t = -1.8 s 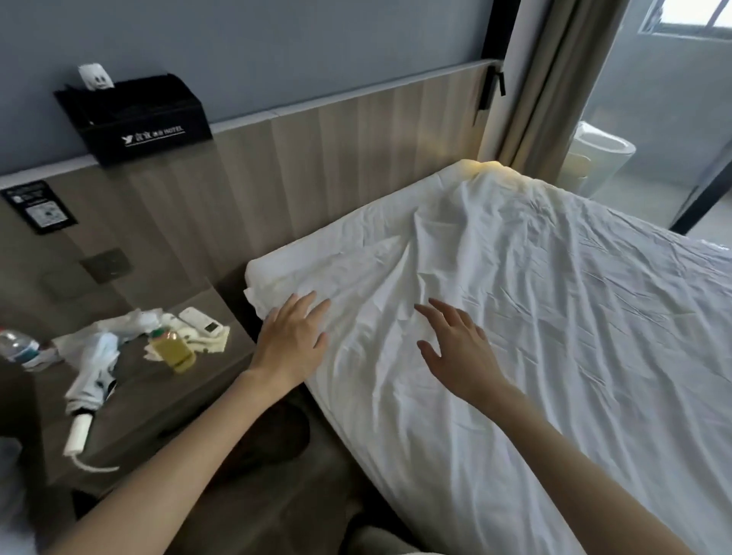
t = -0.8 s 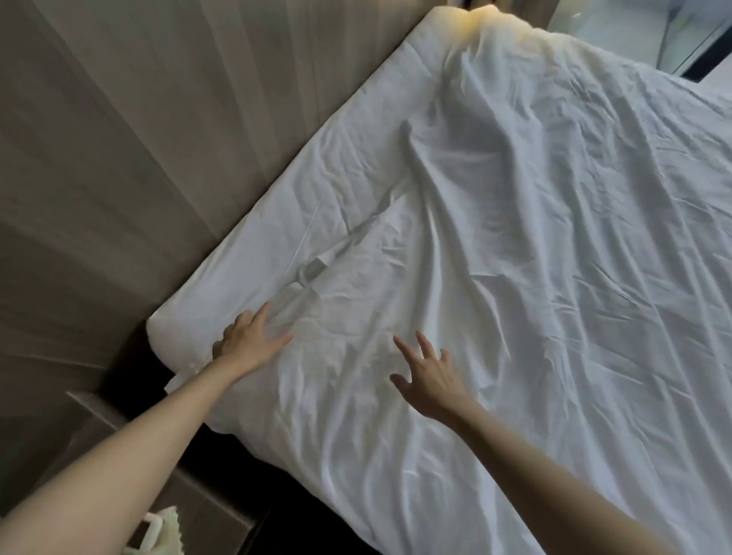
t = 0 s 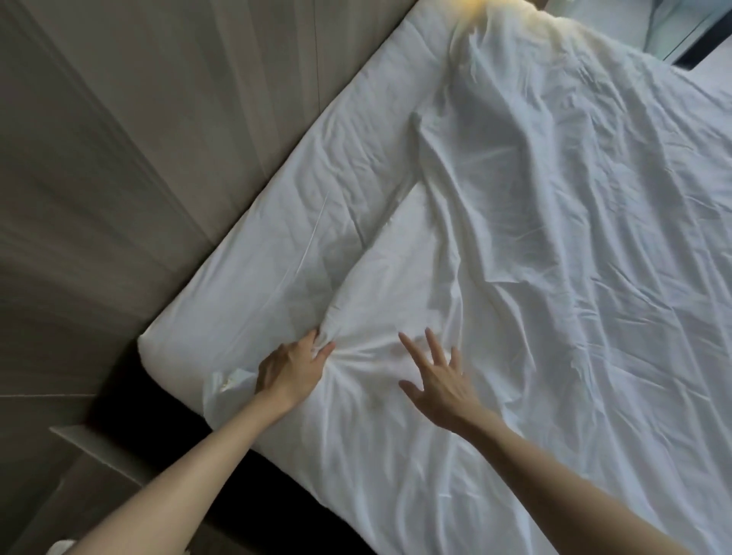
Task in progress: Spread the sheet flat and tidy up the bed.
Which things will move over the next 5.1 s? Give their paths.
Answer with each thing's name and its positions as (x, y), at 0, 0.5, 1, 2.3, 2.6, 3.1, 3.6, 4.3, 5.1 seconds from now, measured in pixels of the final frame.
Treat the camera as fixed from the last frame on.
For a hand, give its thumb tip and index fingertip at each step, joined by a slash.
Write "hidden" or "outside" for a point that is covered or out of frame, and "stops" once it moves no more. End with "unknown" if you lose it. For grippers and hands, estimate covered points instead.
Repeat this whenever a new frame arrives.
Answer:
white bed sheet: (595, 298) (550, 303) (637, 314) (656, 428) (556, 409) (564, 424) outside outside outside
left hand: (333, 339)/(321, 328) (250, 388)/(246, 375) (440, 391)/(449, 350) (388, 529)/(327, 516) (373, 512)/(301, 502) outside/(296, 543) outside (578, 407)/(617, 379) (542, 115)/(549, 117)
right hand: (399, 380)/(402, 331) (373, 429)/(360, 383) (499, 415)/(501, 375) outside/(494, 516) (462, 554)/(444, 511) outside/(435, 551) outside outside outside

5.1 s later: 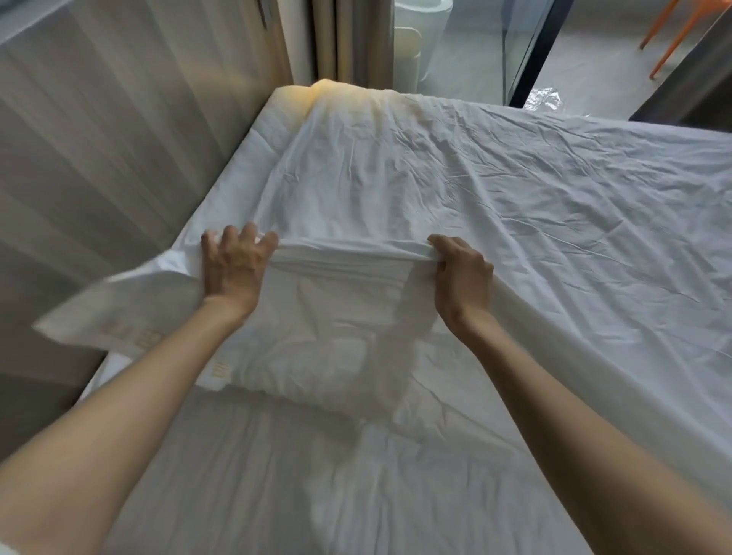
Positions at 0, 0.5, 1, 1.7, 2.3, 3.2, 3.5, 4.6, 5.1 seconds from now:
white bed sheet: (526, 229) (460, 213) (410, 228) (415, 231) (445, 251) (546, 240) stops
left hand: (247, 250)/(258, 247) (290, 218)/(297, 222) (272, 287)/(239, 267) (244, 274)/(237, 254) (291, 295)/(290, 278) (378, 444)/(384, 389) outside unknown
right hand: (453, 256)/(431, 242) (407, 266)/(402, 250) (356, 270)/(367, 242) (376, 270)/(369, 242) (399, 330)/(406, 307) (465, 473)/(469, 413) outside unknown

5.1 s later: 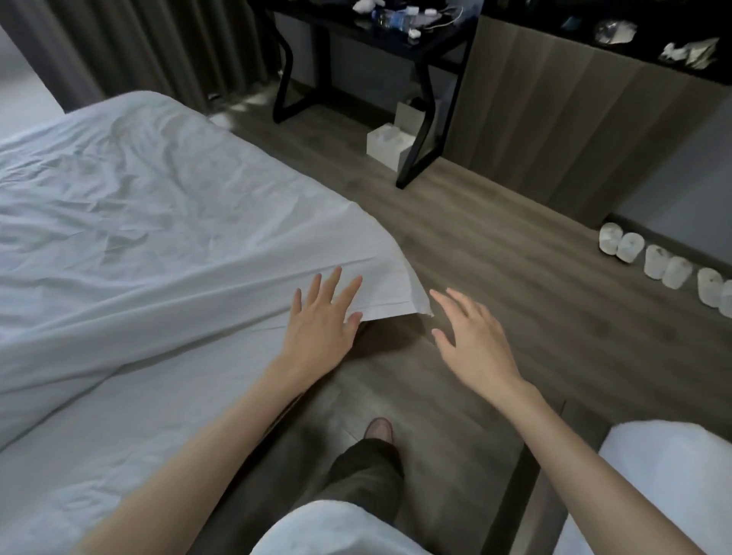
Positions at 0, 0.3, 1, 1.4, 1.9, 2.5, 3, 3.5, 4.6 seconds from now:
white bed sheet: (126, 240) (126, 240) (126, 240) (126, 240) (126, 240) (151, 290) (179, 294) (170, 282) (114, 218)
left hand: (359, 308)/(357, 271) (381, 216)/(372, 191) (391, 164)/(367, 157) (352, 172)/(329, 176) (365, 203)/(351, 220) (385, 256)/(391, 288) (369, 266)/(372, 305) (377, 236)/(382, 259) (307, 125)/(293, 135)
right hand: (436, 327)/(437, 287) (442, 233)/(436, 203) (434, 130)/(412, 118) (381, 123)/(358, 116) (351, 155)/(335, 164) (356, 245)/(355, 266) (349, 269)/(350, 276) (334, 234)/(346, 231) (276, 133)/(254, 143)

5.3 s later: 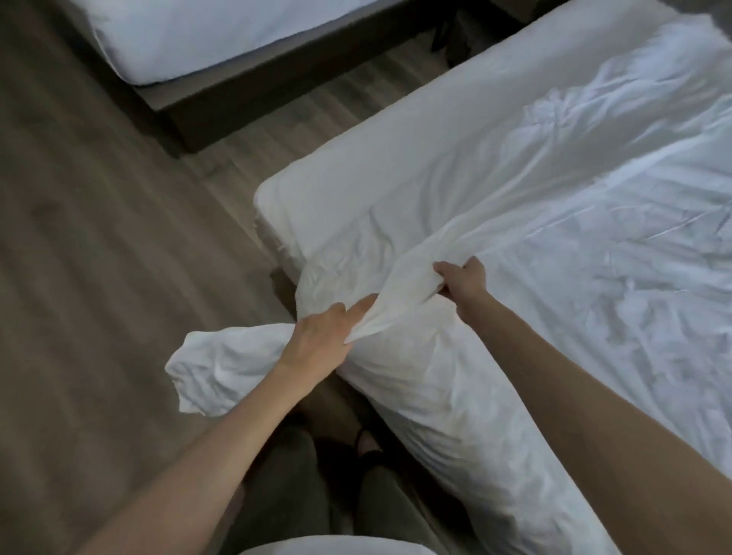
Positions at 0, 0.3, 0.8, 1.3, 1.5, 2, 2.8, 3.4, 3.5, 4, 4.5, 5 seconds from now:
white bed sheet: (595, 252) (695, 310) (727, 396) (635, 268) stops
left hand: (345, 332)/(371, 287) (384, 423)/(428, 370) outside/(523, 529) outside/(637, 516) outside outside outside outside outside outside outside outside
right hand: (435, 266)/(445, 262) (501, 319)/(511, 308) (614, 462)/(610, 424) outside/(716, 523) outside outside outside outside outside outside outside outside

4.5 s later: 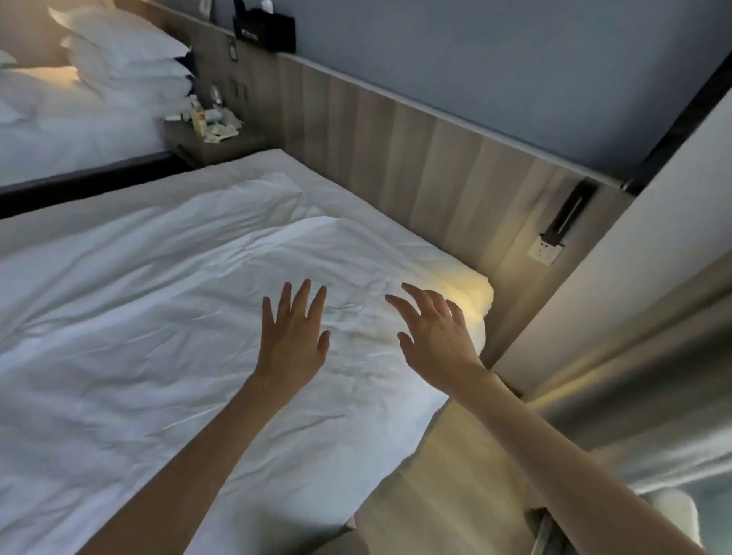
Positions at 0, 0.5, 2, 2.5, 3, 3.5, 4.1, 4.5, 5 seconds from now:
white bed sheet: (149, 343) (149, 343) (221, 314) (251, 272) (253, 304) (249, 316) (261, 297) (267, 307) (267, 307)
left hand: (327, 333)/(320, 288) (324, 229)/(314, 200) (321, 267)/(296, 260) (308, 227)/(309, 210) (314, 253)/(301, 232) (297, 248)/(285, 239) (319, 247)/(310, 239) (349, 249)/(339, 238) (406, 309)/(395, 298)
right hand: (401, 330)/(390, 292) (377, 235)/(371, 215) (309, 222)/(293, 218) (338, 184)/(327, 185) (349, 214)/(334, 216) (311, 235)/(298, 229) (345, 228)/(341, 219) (385, 239)/(377, 225) (434, 285)/(436, 269)

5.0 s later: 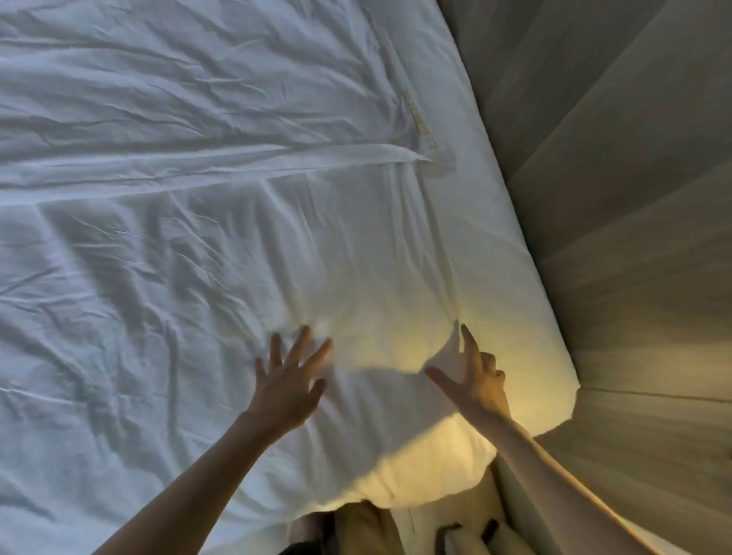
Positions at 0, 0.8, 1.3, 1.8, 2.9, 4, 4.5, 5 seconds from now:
white bed sheet: (172, 229) (182, 252) (183, 251) (119, 282) outside outside outside (64, 210)
left hand: (326, 380)/(330, 339) (309, 478)/(319, 433) (306, 482)/(317, 437) outside/(314, 506) outside outside outside/(35, 103) (139, 117)/(142, 98)
right hand: (422, 366)/(466, 325) (412, 470)/(463, 429) (402, 481)/(437, 459) (408, 542)/(430, 547) outside (302, 130)/(291, 145) (382, 123)/(366, 141) (315, 100)/(297, 76)

